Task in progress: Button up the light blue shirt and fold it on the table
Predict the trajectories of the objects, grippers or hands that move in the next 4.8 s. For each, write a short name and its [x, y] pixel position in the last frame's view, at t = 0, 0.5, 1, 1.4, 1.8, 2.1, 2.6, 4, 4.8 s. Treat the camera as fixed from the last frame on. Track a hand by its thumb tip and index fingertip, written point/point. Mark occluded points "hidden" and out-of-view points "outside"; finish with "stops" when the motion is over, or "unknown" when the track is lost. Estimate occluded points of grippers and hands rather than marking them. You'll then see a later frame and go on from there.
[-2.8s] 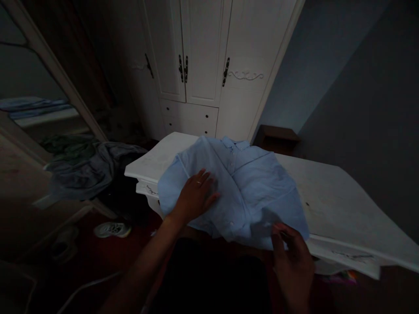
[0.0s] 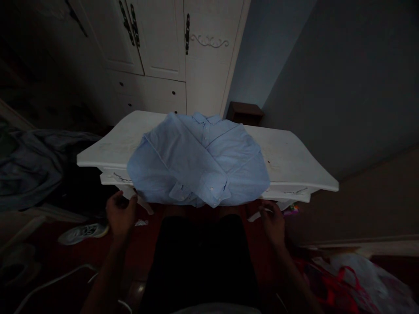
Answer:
light blue button-up shirt: [199, 162] [199, 165] [205, 172] [209, 178] [200, 172] [200, 168] [203, 176] [203, 193] [195, 177]
left hand: [137, 195]/[124, 193] [148, 197]/[135, 190] [147, 205]/[143, 203] [153, 207]/[143, 193] [158, 208]/[150, 196] [163, 208]/[161, 211] [166, 211]/[156, 193] [149, 204]/[153, 201] [121, 213]/[157, 212]
right hand: [261, 206]/[262, 203] [258, 202]/[262, 193] [251, 206]/[257, 195] [249, 217]/[263, 197] [243, 219]/[246, 199] [239, 217]/[234, 201] [234, 211]/[230, 205] [249, 213]/[229, 189] [258, 179]/[255, 184]

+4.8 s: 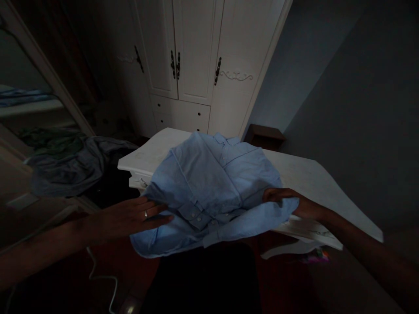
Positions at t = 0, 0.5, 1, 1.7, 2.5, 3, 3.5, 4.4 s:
light blue button-up shirt: [215, 195] [218, 206] [221, 204] [216, 199] [217, 182] [219, 192] [214, 177] [217, 156]
left hand: [144, 216]/[173, 222] [153, 216]/[169, 215] [166, 196]/[176, 197] [166, 214]/[190, 206] [177, 203]/[194, 198] [156, 226]/[184, 212] [169, 197]/[186, 188] [201, 131]/[208, 129]
right hand: [276, 207]/[271, 213] [283, 222]/[274, 220] [264, 198]/[260, 207] [258, 206]/[246, 205] [253, 207]/[248, 211] [272, 235]/[253, 231] [272, 206]/[258, 207] [252, 143]/[247, 143]

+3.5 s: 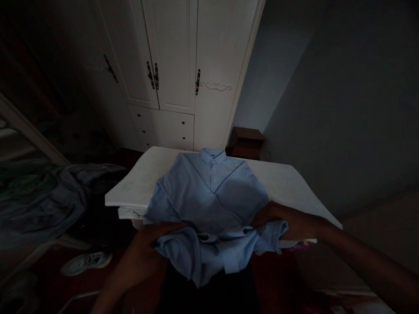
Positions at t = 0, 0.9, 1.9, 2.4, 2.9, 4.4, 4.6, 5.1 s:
light blue button-up shirt: [211, 214] [209, 181] [211, 186] [211, 183] [211, 183] [212, 180] [212, 179] [209, 174]
left hand: [172, 243]/[187, 229] [192, 158]/[197, 154] [176, 149]/[173, 150] [175, 144]/[173, 141] [185, 153]/[179, 152] [173, 161]/[166, 163] [164, 174]/[157, 176] [164, 188]/[158, 187]
right hand: [263, 236]/[252, 238] [239, 165]/[234, 163] [245, 162]/[248, 164] [247, 155]/[248, 159] [243, 155]/[244, 156] [248, 167]/[250, 165] [252, 172]/[254, 171] [262, 192]/[264, 196]

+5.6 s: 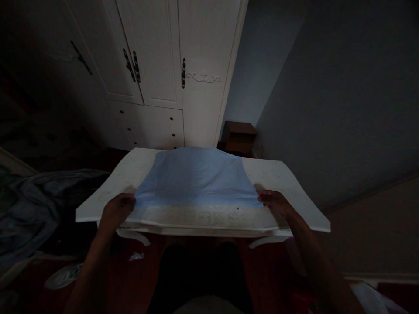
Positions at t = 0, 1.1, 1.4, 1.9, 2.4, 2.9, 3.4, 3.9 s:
left hand: [134, 199]/[133, 199] [181, 164]/[179, 160] [198, 160]/[199, 155] [197, 161]/[198, 155] [173, 165]/[172, 158] [159, 193]/[159, 181] [149, 191]/[149, 188] [212, 198]/[211, 183]

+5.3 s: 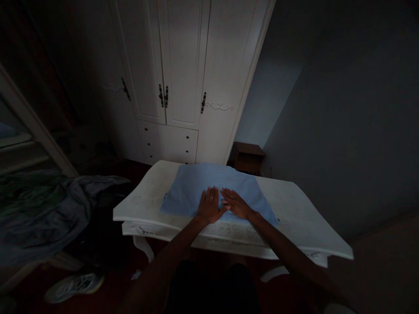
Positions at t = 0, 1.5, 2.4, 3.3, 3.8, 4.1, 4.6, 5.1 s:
light blue button-up shirt: [215, 191] [215, 191] [215, 191] [215, 191] [220, 195] [220, 194] [222, 193] [227, 191]
left hand: [228, 208]/[219, 190] [197, 176]/[194, 171] [197, 174]/[192, 170] [147, 216]/[149, 213] [161, 208]/[161, 208] [174, 197]/[171, 197] [181, 194]/[178, 186] [208, 201]/[211, 184]
right hand: [223, 204]/[219, 193] [223, 203]/[220, 193] [224, 203]/[221, 193] [216, 198]/[214, 190] [176, 192]/[171, 189] [181, 183]/[178, 183] [185, 170]/[184, 173] [191, 176]/[193, 168]

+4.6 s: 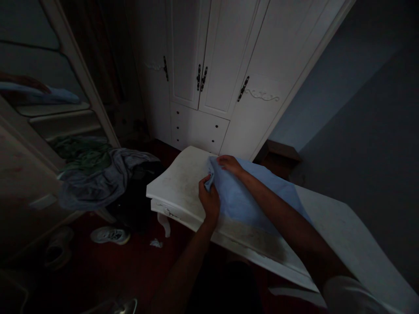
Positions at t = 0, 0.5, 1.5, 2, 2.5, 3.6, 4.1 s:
light blue button-up shirt: [252, 194] [256, 193] [263, 193] [263, 199] [264, 203] stops
left hand: [211, 185]/[210, 177] [241, 200]/[247, 183] [300, 213]/[302, 198] [327, 236]/[325, 217] [323, 251]/[322, 228] [287, 228]/[292, 211] [268, 221]/[284, 210]
right hand: [217, 160]/[215, 163] [220, 168]/[223, 160] [273, 164]/[275, 163] [289, 179]/[291, 177] unknown

